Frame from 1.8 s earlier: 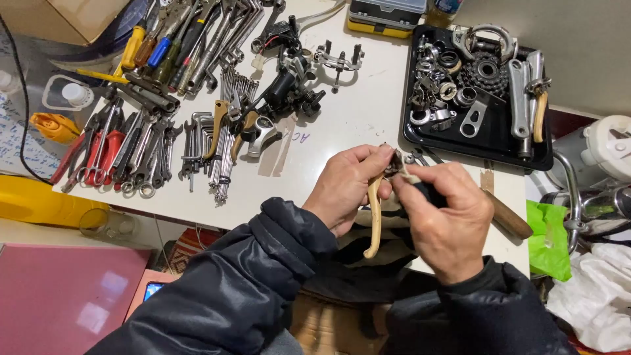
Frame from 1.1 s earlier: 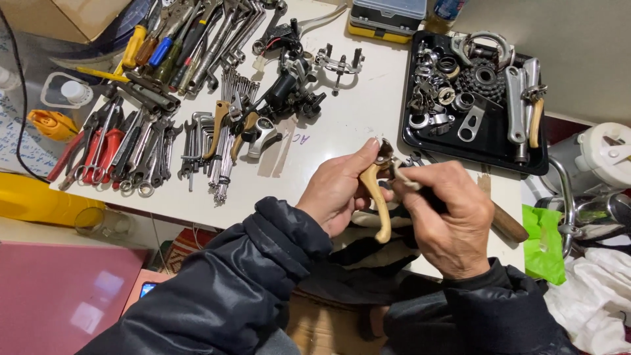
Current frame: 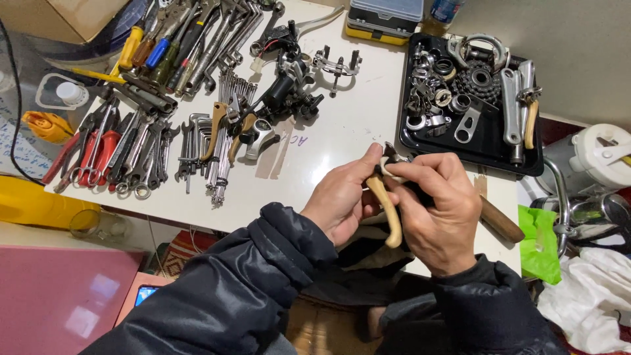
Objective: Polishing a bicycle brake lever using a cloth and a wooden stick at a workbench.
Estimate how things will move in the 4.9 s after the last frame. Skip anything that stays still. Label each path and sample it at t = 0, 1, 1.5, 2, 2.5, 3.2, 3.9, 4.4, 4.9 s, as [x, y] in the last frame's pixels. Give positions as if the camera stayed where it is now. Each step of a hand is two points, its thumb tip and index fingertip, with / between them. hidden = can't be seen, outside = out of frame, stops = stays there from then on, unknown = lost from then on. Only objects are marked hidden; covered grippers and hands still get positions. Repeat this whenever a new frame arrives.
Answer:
brake lever with tan handle: [380, 191] [383, 193] [387, 194] [384, 190] [392, 193] [394, 195] [392, 194] [389, 190] [387, 187]
black and cream striped cloth: [377, 247] [405, 219] [390, 228] [392, 226] [384, 237] [385, 240] [382, 236] [380, 239] [375, 242]
left hand: [380, 141]/[393, 167] [386, 150]/[395, 168] [388, 152]/[398, 167] [379, 150]/[390, 153] [391, 159]/[403, 167] [393, 178]/[403, 169] [391, 168]/[401, 153] [387, 161]/[397, 153] [387, 162]/[394, 149]
right hand: [392, 177]/[392, 166] [427, 158]/[434, 150] [419, 166]/[423, 152] [424, 165]/[435, 156] [416, 167]/[413, 164] [409, 171]/[406, 165] [412, 169]/[413, 162] [404, 169]/[403, 164] [396, 172]/[396, 168]

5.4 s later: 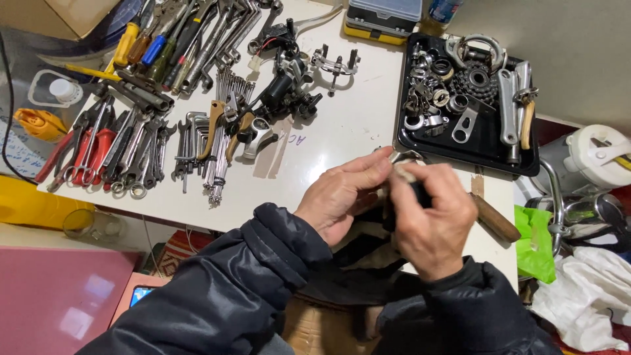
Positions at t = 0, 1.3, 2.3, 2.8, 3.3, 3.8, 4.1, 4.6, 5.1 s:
brake lever with tan handle: [387, 187] [394, 188] [389, 188] [400, 167] [400, 171] [397, 173] [401, 174] [404, 177] [398, 174]
black and cream striped cloth: [373, 242] [380, 241] [399, 228] [399, 222] [395, 229] [396, 230] [398, 235] stops
left hand: [397, 162]/[395, 150] [398, 164]/[397, 152] [396, 155]/[404, 165] [405, 174]/[397, 137] [403, 182]/[401, 140] [401, 187]/[400, 147] [407, 195]/[410, 155] [411, 191]/[412, 153] [409, 199]/[410, 156]
right hand: [396, 173]/[397, 168] [412, 166]/[412, 158] [421, 168]/[427, 157] [445, 160]/[449, 152] [421, 162]/[429, 154] [419, 170]/[422, 165] [422, 162]/[424, 158] [426, 165]/[431, 159] [409, 170]/[411, 163]

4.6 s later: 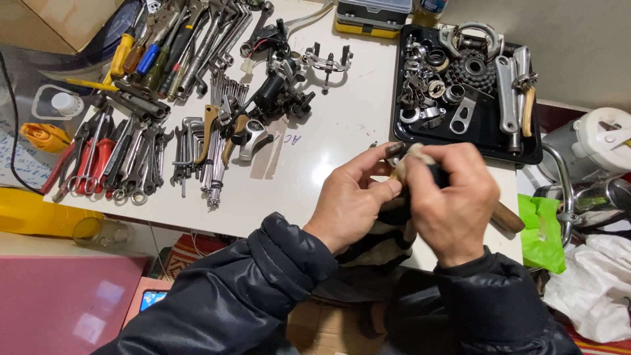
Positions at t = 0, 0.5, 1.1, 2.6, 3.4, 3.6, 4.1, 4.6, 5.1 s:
brake lever with tan handle: [395, 170] [389, 167] [396, 160] [388, 176] [397, 177] [395, 169] [382, 167] [393, 178] [388, 175]
black and cream striped cloth: [389, 229] [385, 228] [391, 225] [392, 221] [400, 218] [402, 210] [386, 222] [390, 225] [387, 229]
left hand: [402, 183]/[402, 145] [401, 191]/[401, 148] [395, 195]/[403, 152] [390, 190]/[393, 148] [395, 189]/[400, 149] [395, 180]/[394, 148] [385, 180]/[390, 145] [390, 192]/[398, 153] [386, 187]/[395, 147]
right hand: [415, 156]/[419, 150] [398, 162]/[400, 155] [398, 162]/[407, 153] [412, 175]/[416, 171] [421, 150]/[427, 141] [438, 142]/[449, 144] [399, 168]/[401, 165] [414, 159]/[413, 155] [405, 161]/[403, 157]

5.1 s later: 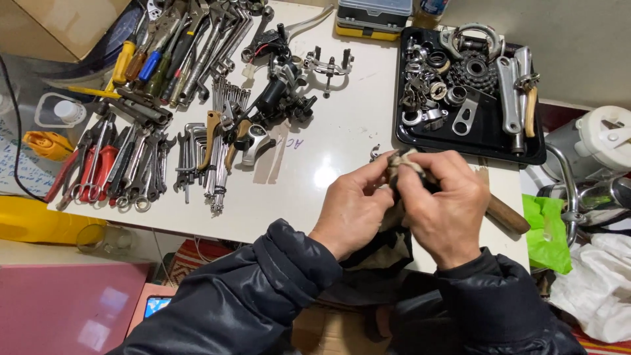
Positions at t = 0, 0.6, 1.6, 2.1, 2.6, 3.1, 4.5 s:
black and cream striped cloth: [390, 232] [393, 235] [387, 234] [401, 223] stops
left hand: [389, 190]/[397, 150] [392, 197]/[400, 154] [387, 201]/[414, 190] [405, 203]/[414, 163] [395, 196]/[401, 154] [389, 196]/[402, 157] [398, 170]/[397, 149]
right hand: [407, 163]/[405, 159] [408, 164]/[410, 156] [391, 169]/[392, 164] [419, 147]/[422, 141] [412, 169]/[415, 164] [407, 175]/[407, 170] [413, 164]/[421, 162]

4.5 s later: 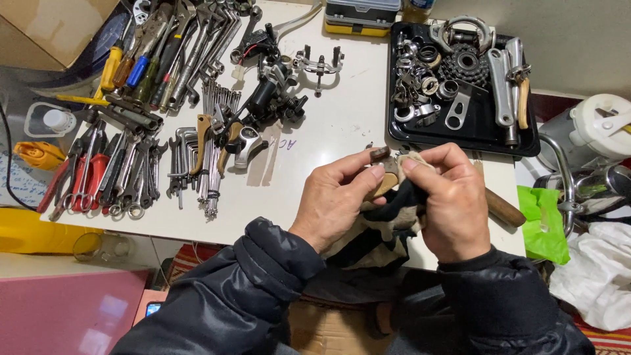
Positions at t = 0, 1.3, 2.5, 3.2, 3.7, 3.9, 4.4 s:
brake lever with tan handle: [387, 179] [387, 190] [400, 197] [391, 193] [400, 190] [393, 183] [392, 180]
black and cream striped cloth: [388, 221] [385, 228] [390, 225] [381, 226] [395, 227] [408, 214] [413, 202]
left hand: [386, 168]/[385, 146] [390, 174]/[394, 160] [402, 180]/[407, 165] [393, 176]/[396, 165] [401, 171]/[404, 159] [391, 166]/[394, 153] [387, 165]/[391, 153]
right hand: [401, 161]/[410, 158] [400, 164]/[396, 171] [419, 162]/[409, 169] [413, 168]/[402, 181] [429, 156]/[398, 172] [480, 141]/[463, 161] [453, 162]/[466, 148]

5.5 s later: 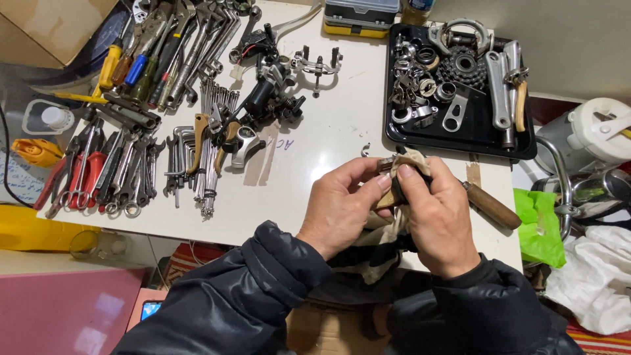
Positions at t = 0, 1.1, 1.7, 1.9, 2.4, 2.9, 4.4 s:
black and cream striped cloth: [390, 225] [400, 222] [397, 225] [399, 230] [399, 227] [407, 220] [411, 225]
left hand: [389, 178]/[391, 166] [386, 171]/[403, 158] [390, 178]/[407, 159] [397, 188]/[413, 171] [395, 184]/[409, 185] [392, 176]/[411, 164] [401, 201]/[390, 163]
right hand: [405, 168]/[395, 175] [417, 173]/[397, 162] [418, 180]/[406, 158] [412, 166]/[408, 150] [410, 161]/[402, 150] [421, 159]/[406, 148] [419, 171]/[417, 177]

